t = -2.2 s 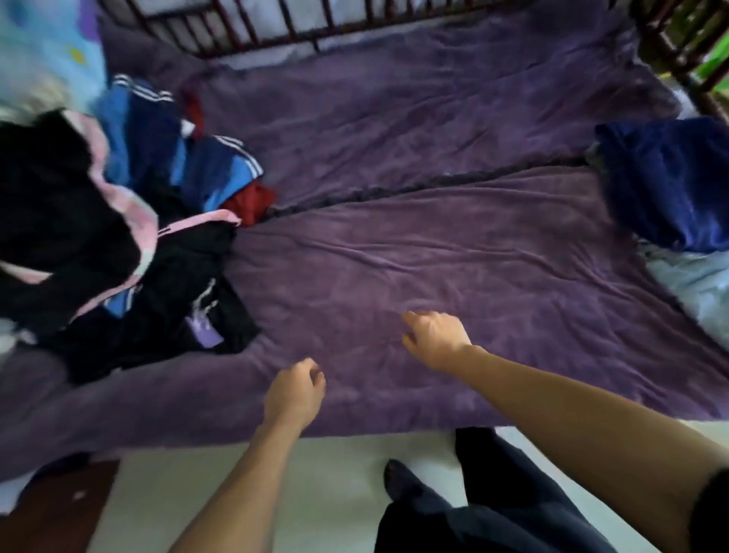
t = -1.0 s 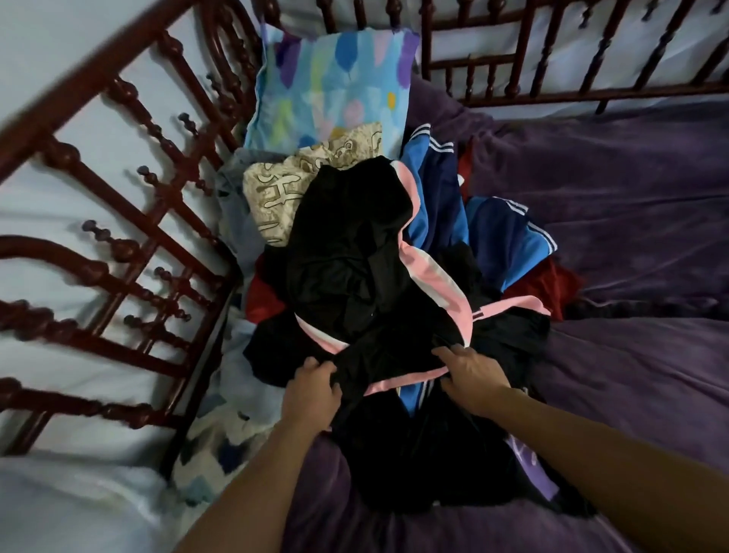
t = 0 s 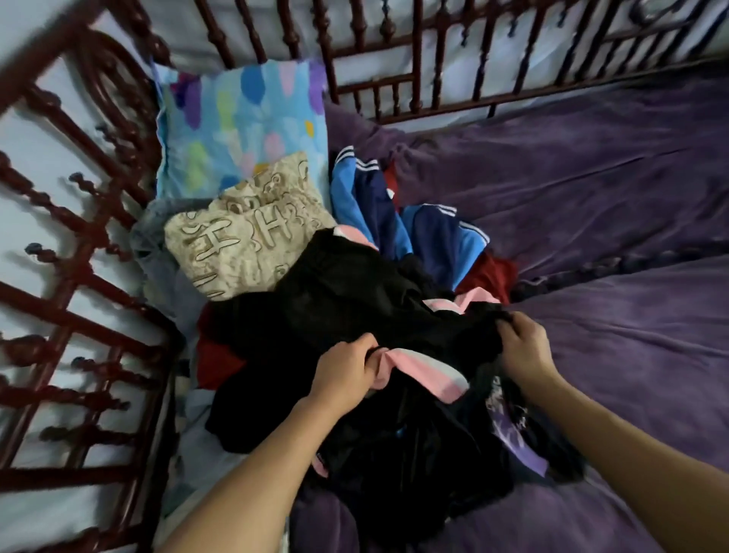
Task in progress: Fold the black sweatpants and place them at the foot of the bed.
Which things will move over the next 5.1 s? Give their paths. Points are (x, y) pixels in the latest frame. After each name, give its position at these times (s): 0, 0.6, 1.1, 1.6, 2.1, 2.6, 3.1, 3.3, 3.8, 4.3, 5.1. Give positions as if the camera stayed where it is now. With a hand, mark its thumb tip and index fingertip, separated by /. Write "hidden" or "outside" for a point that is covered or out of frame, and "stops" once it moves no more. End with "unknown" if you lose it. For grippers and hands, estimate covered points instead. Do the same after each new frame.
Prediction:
black sweatpants with pink and white side stripes: (382, 319) outside outside outside outside outside outside outside outside outside outside
left hand: (382, 348)/(375, 351) outside outside (728, 387)/(722, 385) (715, 348)/(701, 343) outside outside/(714, 335) (676, 373)/(646, 365) outside/(725, 387) (647, 288)/(641, 281) (545, 308)/(528, 289)
right hand: (499, 323)/(489, 323) outside outside outside outside outside outside outside outside outside outside

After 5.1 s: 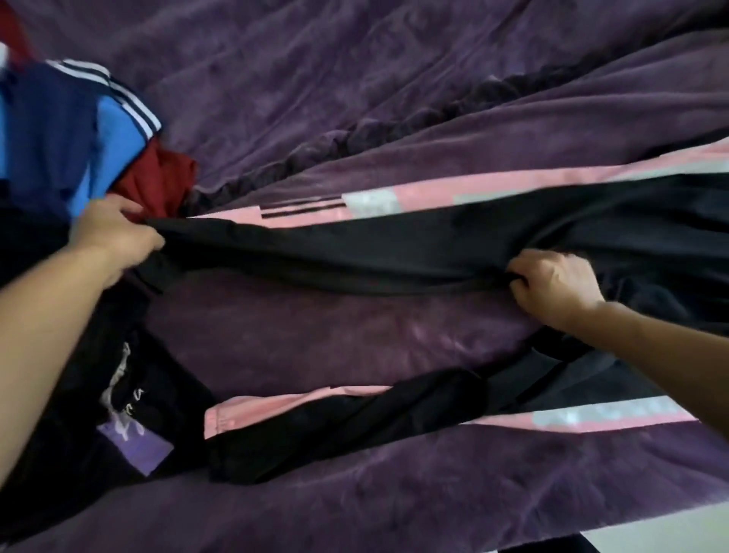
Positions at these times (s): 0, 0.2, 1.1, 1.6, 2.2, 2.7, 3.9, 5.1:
black sweatpants with pink and white side stripes: (501, 251) (477, 300) (495, 262) (495, 262) (509, 285) (516, 266) (512, 286) (454, 272)
left hand: (160, 242)/(142, 211) (162, 254)/(157, 214) (313, 329)/(313, 317) (428, 348)/(422, 351) (417, 353)/(425, 345) (291, 481)/(292, 416) (196, 489)/(210, 477) (539, 385)/(565, 384)
right hand: (517, 282)/(515, 277) (483, 347)/(491, 344) (482, 278)/(479, 254) (681, 433)/(695, 383) outside (502, 458)/(498, 420) (431, 522)/(431, 494) outside

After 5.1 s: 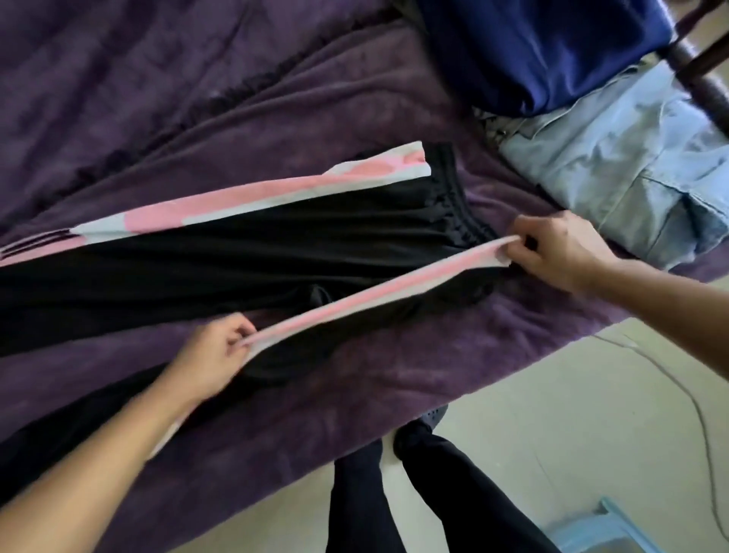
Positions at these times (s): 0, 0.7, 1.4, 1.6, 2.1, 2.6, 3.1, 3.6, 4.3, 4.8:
black sweatpants with pink and white side stripes: (262, 268) (255, 257) (230, 259) (179, 267) (202, 262) (203, 245) (293, 238) (309, 245) (124, 231) (157, 262)
left hand: (241, 351)/(254, 344) (169, 272)/(162, 252) (13, 473)/(18, 438) outside outside outside (296, 207)/(289, 211) (309, 250)/(307, 201) (57, 249)/(58, 245) (33, 271)/(34, 258)
right hand: (506, 244)/(520, 249) (337, 225)/(328, 199) (137, 307)/(123, 291) (102, 275)/(112, 267) (99, 297)/(89, 260) (179, 248)/(187, 218) (429, 186)/(449, 155) (425, 193)/(447, 193) (113, 154)/(154, 133) (142, 228)/(143, 212)

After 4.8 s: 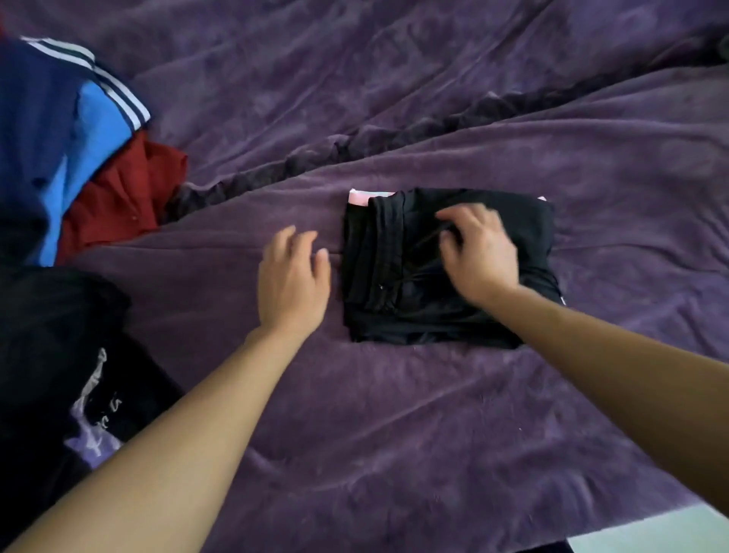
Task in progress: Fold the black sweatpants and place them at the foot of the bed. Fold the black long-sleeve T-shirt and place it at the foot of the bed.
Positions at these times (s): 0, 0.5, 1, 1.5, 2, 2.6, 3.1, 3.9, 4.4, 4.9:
black sweatpants with pink and white side stripes: (444, 271) (445, 283) (594, 279) outside outside outside stops
left hand: (319, 250)/(310, 233) (389, 241)/(376, 207) (529, 222)/(533, 214) outside outside outside outside outside outside outside
right hand: (444, 232)/(442, 213) (486, 263)/(510, 235) (653, 298)/(697, 292) outside outside outside outside (306, 490)/(312, 447) outside outside

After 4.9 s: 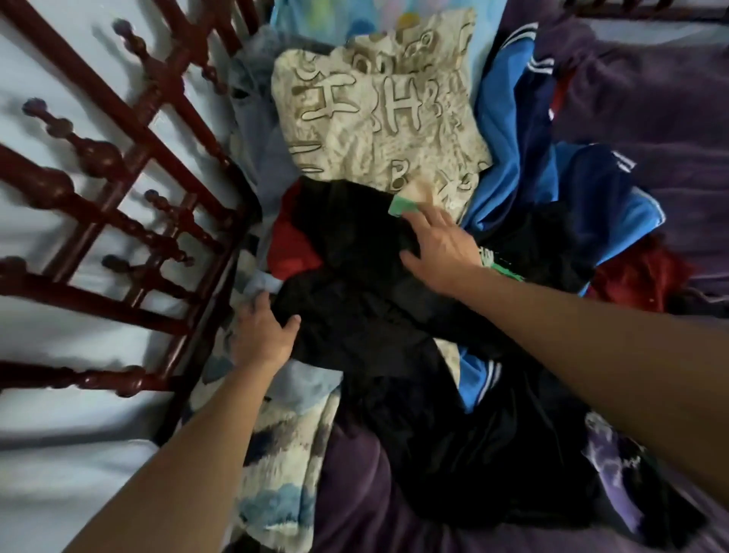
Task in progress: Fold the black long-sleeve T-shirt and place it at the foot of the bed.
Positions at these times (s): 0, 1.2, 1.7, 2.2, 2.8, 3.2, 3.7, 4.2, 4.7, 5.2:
black long-sleeve T-shirt with green and purple prints: (421, 342) (623, 475) (642, 465) (595, 467) outside outside outside outside outside outside
left hand: (294, 315)/(263, 293) outside outside/(677, 503) (645, 404)/(631, 393) outside outside outside outside outside outside
right hand: (402, 252)/(406, 209) outside outside outside outside outside outside outside outside outside

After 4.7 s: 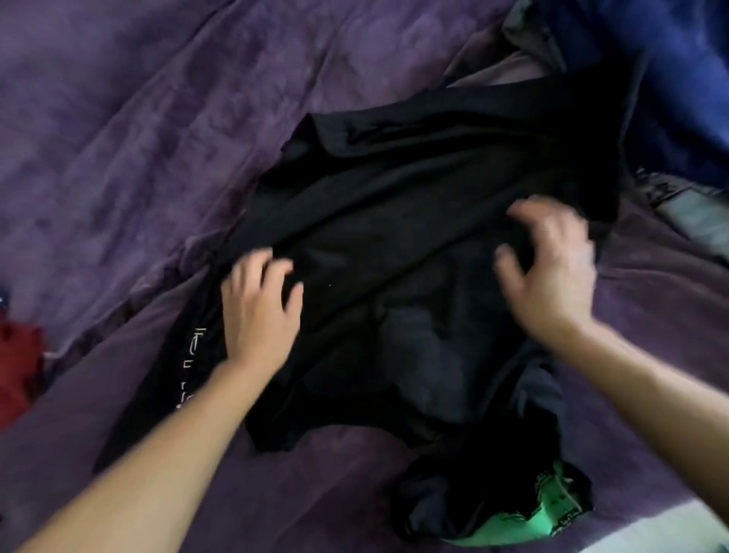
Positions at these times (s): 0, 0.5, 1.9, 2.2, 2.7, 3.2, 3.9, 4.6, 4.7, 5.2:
black long-sleeve T-shirt with green and purple prints: (410, 279) (385, 285) (307, 411) (323, 382) (316, 393) (295, 376) (295, 377) (272, 388) (256, 395) (312, 361)
left hand: (297, 287)/(286, 271) (257, 424)/(266, 403) outside outside outside (228, 528)/(231, 549) (279, 535)/(278, 489) (99, 502)/(100, 499) (50, 493)/(50, 486) (106, 292)/(84, 246)
right hand: (505, 249)/(514, 210) (412, 419)/(404, 391) (672, 529)/(650, 483) (617, 490)/(640, 443) (636, 395)/(627, 370) (470, 295)/(521, 262) (439, 374)/(434, 331) (169, 357)/(155, 334) (166, 351)/(164, 340) (416, 310)/(417, 303)

